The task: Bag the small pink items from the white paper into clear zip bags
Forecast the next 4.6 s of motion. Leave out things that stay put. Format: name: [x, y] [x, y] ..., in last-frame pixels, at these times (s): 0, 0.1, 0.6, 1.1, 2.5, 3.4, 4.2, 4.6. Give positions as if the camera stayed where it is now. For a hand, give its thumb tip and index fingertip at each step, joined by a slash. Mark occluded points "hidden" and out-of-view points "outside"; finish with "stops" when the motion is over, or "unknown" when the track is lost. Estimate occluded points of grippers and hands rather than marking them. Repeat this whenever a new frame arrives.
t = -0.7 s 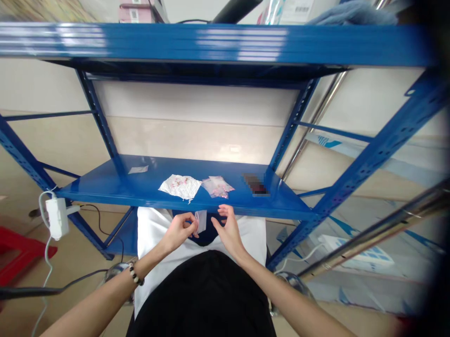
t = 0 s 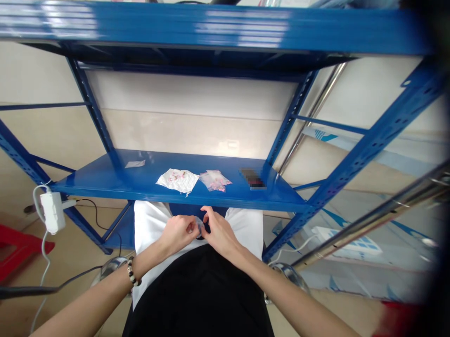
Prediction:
small clear zip bag: [201, 227] [203, 225] [202, 219] [197, 220] [188, 215] [176, 210] [174, 202] [174, 210]
left hand: [195, 225]/[192, 231] [201, 228]/[197, 232] [197, 222]/[205, 209] [197, 221]/[204, 214] [203, 235]/[208, 233] [189, 205]/[182, 209] [187, 198]/[181, 201] [186, 202]/[181, 205]
right hand: [205, 225]/[200, 211] [204, 227]/[198, 211] [207, 217]/[203, 207] [204, 222]/[192, 220] [195, 243]/[190, 244] [189, 178]/[187, 179] [175, 177]/[176, 177] [177, 180]/[177, 184]

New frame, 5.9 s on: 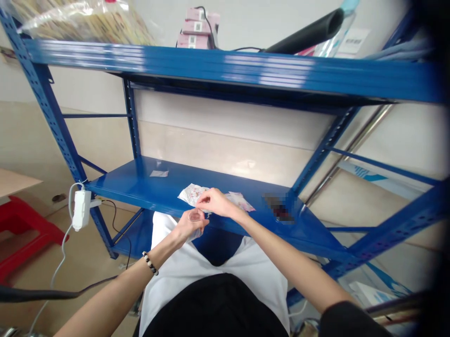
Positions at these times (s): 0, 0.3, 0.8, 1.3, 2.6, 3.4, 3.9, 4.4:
small clear zip bag: [196, 226] [197, 231] [198, 232] [197, 231] [198, 228] [199, 228] [201, 230] [204, 239]
left hand: [210, 219]/[204, 220] [213, 224]/[206, 227] [214, 226]/[207, 228] [212, 224]/[205, 227] [211, 220]/[205, 222] [214, 223]/[206, 225] [215, 227]/[207, 228] [217, 232]/[211, 232]
right hand: [199, 204]/[197, 206] [208, 190]/[205, 189] [200, 188]/[199, 189] [198, 205]/[197, 208] [202, 192]/[201, 192] [200, 198]/[199, 199] [200, 188]/[200, 190] [204, 221]/[204, 223]

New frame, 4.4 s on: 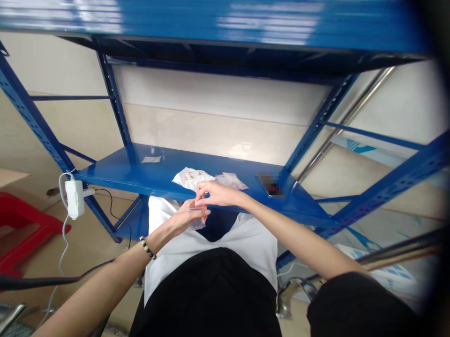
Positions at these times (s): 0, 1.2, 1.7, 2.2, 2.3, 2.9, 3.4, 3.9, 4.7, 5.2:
small clear zip bag: [198, 218] [196, 220] [194, 216] [207, 235] [213, 244] [222, 243] [223, 236] [222, 235] [221, 237] [221, 227]
left hand: [210, 211]/[204, 211] [209, 211]/[202, 213] [206, 206]/[200, 209] [222, 232]/[219, 228] [227, 241]/[227, 232] [229, 239]/[231, 236] [222, 222]/[221, 229] [221, 225]/[218, 230] [219, 227]/[217, 231] [215, 216]/[214, 220]
right hand: [197, 202]/[197, 203] [201, 173]/[198, 174] [202, 171]/[199, 171] [212, 219]/[205, 222] [218, 226]/[213, 230] [229, 234]/[227, 237] [228, 229]/[230, 219] [231, 223]/[228, 229] [233, 231]/[229, 232] [235, 223]/[230, 229]

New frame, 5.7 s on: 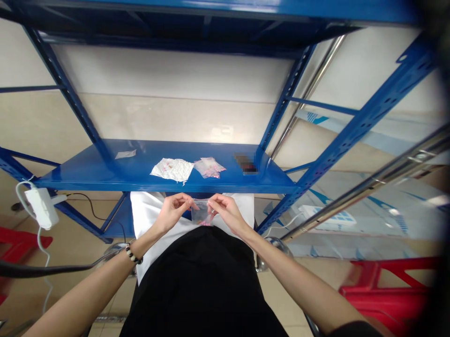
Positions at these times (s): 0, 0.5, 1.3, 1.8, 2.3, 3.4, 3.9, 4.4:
small clear zip bag: [202, 213] [202, 219] [203, 232] [205, 228] [211, 161] [209, 165] stops
small clear zip bag: [126, 154] [126, 154] [126, 154] [126, 154] [126, 154] [122, 151] [167, 185] [203, 221]
left hand: [195, 200]/[195, 204] [199, 210]/[200, 216] [199, 220]/[201, 227] [201, 220]/[203, 229] [186, 197]/[188, 204] unknown
right hand: [209, 201]/[209, 207] [204, 211]/[204, 218] [206, 222]/[211, 228] [211, 223]/[214, 229] [210, 149]/[212, 154] [131, 157]/[129, 155] [180, 182]/[180, 189] [202, 212]/[202, 219]

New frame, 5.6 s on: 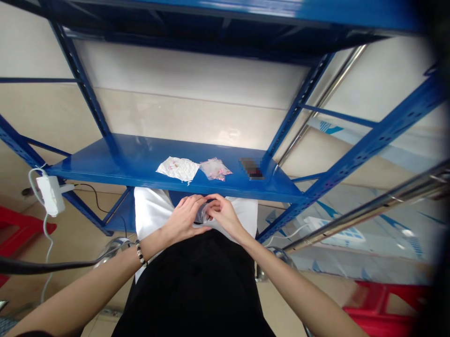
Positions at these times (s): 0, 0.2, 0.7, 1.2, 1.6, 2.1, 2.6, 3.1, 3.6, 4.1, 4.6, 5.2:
small clear zip bag: [203, 214] [202, 215] [196, 208] hidden hidden hidden hidden [179, 206] [172, 201] [155, 189] [158, 190] [159, 188]
left hand: [210, 225]/[209, 203] [204, 218]/[207, 205] [197, 210]/[204, 198] [202, 221]/[208, 215] [200, 226]/[208, 221] [197, 234]/[203, 228] [193, 216]/[193, 216] [187, 204]/[187, 207] [188, 198]/[187, 200] [178, 185]/[175, 189] [177, 182]/[178, 186] [180, 185]/[181, 187]
right hand: [206, 209]/[205, 199] [206, 208]/[206, 198] [209, 213]/[196, 213] [201, 230]/[193, 228] [197, 235]/[195, 233] [194, 247]/[199, 244] [200, 230]/[190, 227] [185, 165]/[182, 165] [169, 167]/[171, 167] [163, 179]/[164, 180] [173, 160]/[172, 161] [171, 163]/[171, 165]

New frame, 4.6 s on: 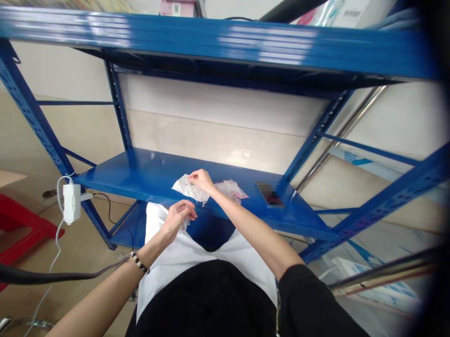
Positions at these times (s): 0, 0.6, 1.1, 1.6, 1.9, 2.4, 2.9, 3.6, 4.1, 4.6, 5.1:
small clear zip bag: [184, 217] [186, 214] [183, 216] [188, 220] [192, 223] [191, 227] [191, 223] [183, 218] [185, 220] [193, 223] [190, 221]
left hand: [195, 204]/[194, 208] [198, 208]/[198, 209] [196, 206]/[196, 208] [197, 204]/[196, 209] [198, 206]/[200, 211] [203, 212]/[200, 217] [203, 211]/[199, 215] [196, 206]/[192, 210] [201, 212]/[196, 215] [207, 218]/[202, 222] [206, 214]/[199, 218]
right hand: [190, 179]/[188, 180] [187, 182]/[187, 184] [183, 178]/[182, 180] [188, 188]/[188, 192] [193, 173]/[191, 173] [189, 178]/[187, 179] [188, 176]/[188, 178] [181, 203]/[184, 205] [188, 178]/[187, 178] [188, 177]/[187, 178] [179, 178]/[181, 179]

